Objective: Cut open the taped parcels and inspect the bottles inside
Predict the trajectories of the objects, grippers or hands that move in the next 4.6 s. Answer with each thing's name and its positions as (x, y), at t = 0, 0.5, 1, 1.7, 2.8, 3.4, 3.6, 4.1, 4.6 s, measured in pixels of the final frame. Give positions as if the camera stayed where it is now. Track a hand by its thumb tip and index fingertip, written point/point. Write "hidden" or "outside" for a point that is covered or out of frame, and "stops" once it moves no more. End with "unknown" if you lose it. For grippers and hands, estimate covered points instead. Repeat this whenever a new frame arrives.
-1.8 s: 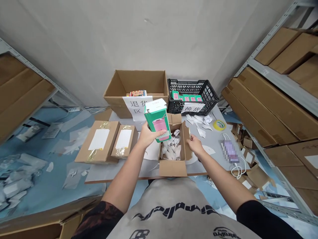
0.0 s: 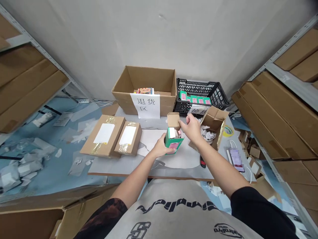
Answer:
green and pink product box: (173, 139) (177, 146) (176, 149) (174, 149) (173, 141) (172, 128) stops
pink bottle: (179, 133) (183, 136) (181, 141) (179, 144) (188, 121) (176, 130) (181, 131) (180, 138) (182, 140)
left hand: (175, 150)/(171, 136) (178, 155)/(176, 141) (177, 160)/(173, 147) (177, 158)/(173, 146) (174, 137)/(165, 124) (178, 129)/(176, 128) (180, 133)/(176, 129) (182, 137)/(175, 132) (183, 139)/(177, 134)
right hand: (180, 122)/(183, 124) (183, 143)/(183, 139) (181, 148)/(180, 145) (180, 146)/(179, 147) (205, 117)/(207, 116) (181, 134)/(185, 127) (181, 140)/(182, 129) (179, 145)/(182, 134) (180, 144)/(184, 133)

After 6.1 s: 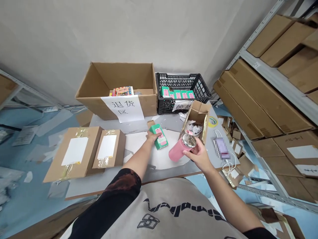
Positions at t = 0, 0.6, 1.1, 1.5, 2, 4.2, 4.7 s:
green and pink product box: (159, 136) (162, 137) (161, 148) (160, 147) (160, 150) (158, 147) (157, 147)
pink bottle: (181, 147) (181, 144) (178, 143) (175, 141) (168, 144) (178, 150) (173, 135)
left hand: (162, 133)/(153, 130) (163, 142)/(156, 132) (165, 156)/(158, 140) (158, 150)/(155, 143) (157, 153)/(158, 147) (162, 157)/(164, 154) (162, 151)/(161, 146)
right hand: (184, 153)/(187, 137) (182, 151)/(186, 137) (181, 146)/(185, 134) (178, 143)/(184, 133) (170, 149)/(177, 133) (185, 150)/(189, 137) (179, 137)/(185, 128)

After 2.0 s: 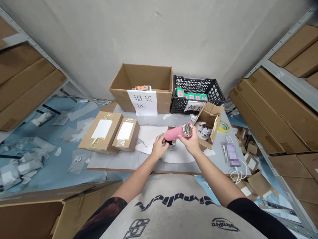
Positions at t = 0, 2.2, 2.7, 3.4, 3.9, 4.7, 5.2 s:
pink bottle: (177, 133) (186, 141) (183, 127) (174, 132) (168, 137) (167, 141) (167, 141)
left hand: (166, 143)/(168, 138) (170, 147)/(172, 145) (171, 142)/(171, 138) (172, 143)/(165, 134) (171, 142)/(166, 132) (171, 145)/(167, 137) (171, 144)/(167, 136)
right hand: (179, 137)/(187, 124) (192, 141)/(198, 131) (188, 129)/(195, 122) (175, 133)/(180, 121) (167, 142)/(169, 133) (168, 137)/(169, 133) (170, 137)/(168, 135)

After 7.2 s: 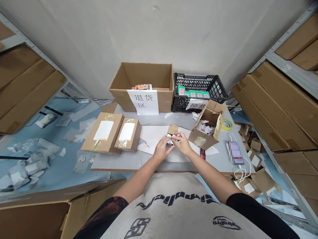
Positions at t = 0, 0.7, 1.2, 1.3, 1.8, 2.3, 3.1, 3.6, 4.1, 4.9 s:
green and pink product box: (170, 139) (169, 140) (169, 140) (169, 140) (169, 139) (168, 141) (171, 140) (168, 138) (195, 87) (187, 92)
left hand: (173, 147)/(171, 139) (171, 146)/(170, 140) (169, 146)/(168, 139) (169, 146)/(169, 140) (169, 147)/(171, 142) (168, 147)/(169, 141) (167, 147)/(169, 145) (167, 135)/(167, 128) (196, 81)/(194, 72) (190, 97)/(190, 95)
right hand: (173, 140)/(172, 137) (170, 137)/(169, 134) (171, 146)/(168, 139) (171, 145)/(168, 140) (170, 146)/(168, 143) (171, 146)/(169, 144) (172, 149)/(174, 137) (170, 143)/(174, 132) (198, 94)/(201, 87) (187, 93)/(188, 94)

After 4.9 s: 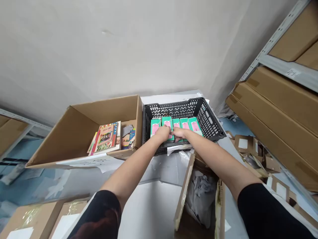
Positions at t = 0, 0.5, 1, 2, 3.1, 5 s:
open carton with paper stuffing: (201, 198) (201, 198) (203, 200) (303, 147) hidden hidden
small taped parcel: (70, 220) (70, 220) (70, 220) (70, 220) (70, 220) (160, 228)
left hand: (171, 135)/(171, 132) (168, 172)/(165, 152) outside/(185, 201) (253, 194)/(250, 168) outside outside/(151, 222)
right hand: (166, 131)/(169, 131) (197, 174)/(197, 151) outside/(226, 223) outside outside outside/(171, 224)

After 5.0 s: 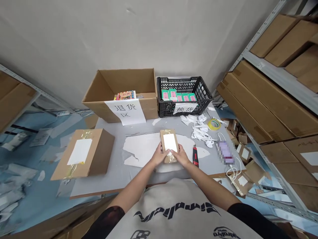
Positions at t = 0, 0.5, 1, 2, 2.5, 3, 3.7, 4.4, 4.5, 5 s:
small taped parcel: (169, 145) (168, 146) (169, 148) (169, 151) (170, 151) (167, 149) stops
right hand: (172, 152)/(176, 144) (172, 150)/(175, 144) (176, 154)/(175, 158) (180, 149)/(183, 142) (195, 155)/(198, 155) (195, 160)/(196, 161) (194, 155)/(189, 150) stops

